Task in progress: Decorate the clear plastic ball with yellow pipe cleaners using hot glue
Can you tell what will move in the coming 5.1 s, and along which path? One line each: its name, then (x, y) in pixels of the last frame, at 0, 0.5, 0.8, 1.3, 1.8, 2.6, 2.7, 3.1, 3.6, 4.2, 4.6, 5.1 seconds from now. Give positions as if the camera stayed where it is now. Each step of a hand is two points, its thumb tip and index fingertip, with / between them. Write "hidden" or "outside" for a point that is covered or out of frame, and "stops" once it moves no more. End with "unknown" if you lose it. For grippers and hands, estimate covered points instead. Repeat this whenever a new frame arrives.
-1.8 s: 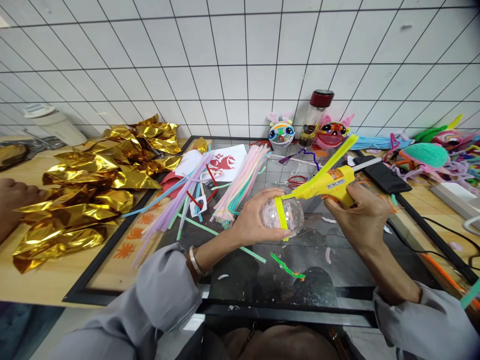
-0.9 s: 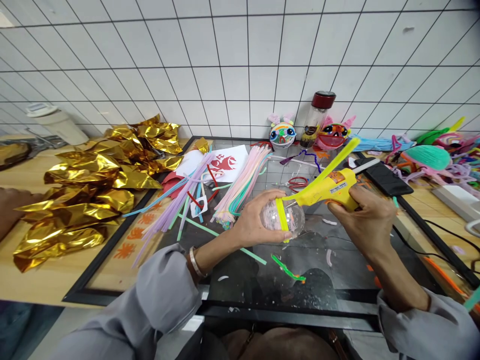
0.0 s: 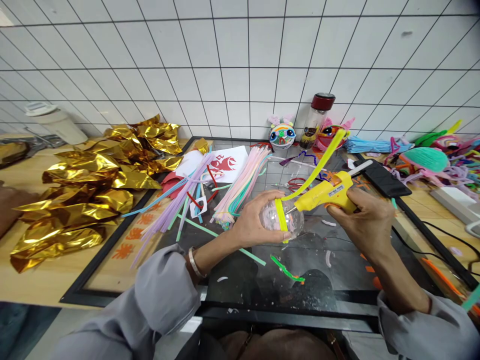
yellow hot glue gun: (331, 190) (333, 187) (333, 189) (333, 189) (334, 187) (330, 192) (328, 194) (325, 204) stops
yellow pipe cleaner strip: (316, 171) (323, 172) (322, 171) (319, 169) (327, 175) (298, 165) (289, 164) (282, 162) (308, 168) (318, 195) (319, 213) (317, 225)
left hand: (290, 237)/(285, 198) (291, 238)/(287, 199) (290, 238)/(286, 198) (290, 238)/(286, 198) (292, 240)/(289, 201) (286, 229)/(279, 194) (285, 227)/(276, 193) (284, 223)/(273, 192) (286, 228)/(279, 194) (287, 231)/(281, 193) stops
right hand: (333, 202)/(352, 216) (333, 201)/(347, 213) (334, 202)/(354, 217) (335, 202)/(355, 216) (333, 199)/(348, 213) (326, 202)/(338, 209) (328, 204)/(337, 209) (322, 210)/(338, 210) (294, 190)/(291, 171) (301, 204)/(288, 209) (300, 219)/(286, 222) (302, 231)/(287, 230)

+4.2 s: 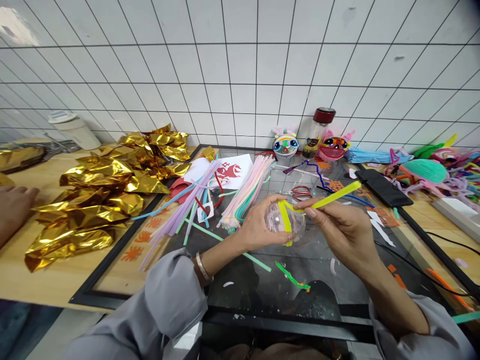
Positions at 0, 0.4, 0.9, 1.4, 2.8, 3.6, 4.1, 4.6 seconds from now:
yellow pipe cleaner strip: (323, 202) (324, 219) (322, 232) (321, 239) (311, 248) stops
left hand: (293, 238)/(286, 200) (293, 238)/(289, 203) (293, 239)/(288, 203) (293, 240)/(288, 203) (290, 238)/(289, 209) (292, 237)/(291, 211) stops
right hand: (307, 210)/(295, 215) (306, 224)/(293, 227) (308, 236)/(294, 235) (310, 241)/(292, 236) (305, 244)/(291, 239) stops

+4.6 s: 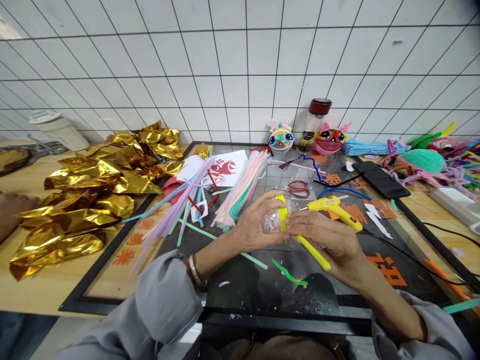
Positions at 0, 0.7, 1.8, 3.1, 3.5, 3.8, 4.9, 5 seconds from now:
yellow hot glue gun: (329, 205) (329, 205) (329, 205) (329, 205) (328, 206) (326, 201) (327, 190) (326, 191)
yellow pipe cleaner strip: (306, 245) (305, 246) (311, 235) (280, 195) (273, 190) (275, 191) (281, 193) (282, 193)
left hand: (290, 240)/(288, 208) (290, 244)/(291, 208) (290, 237)/(285, 201) (284, 228)/(276, 198) (282, 222)/(271, 194) (281, 222)/(272, 193) (285, 229)/(277, 197) (285, 229)/(277, 197)
right hand: (300, 238)/(285, 235) (301, 239)/(286, 234) (303, 232)/(292, 222) (340, 184)/(322, 201) (325, 212)/(341, 214) (328, 209)/(337, 205) (314, 203)/(341, 215) (314, 204)/(340, 215)

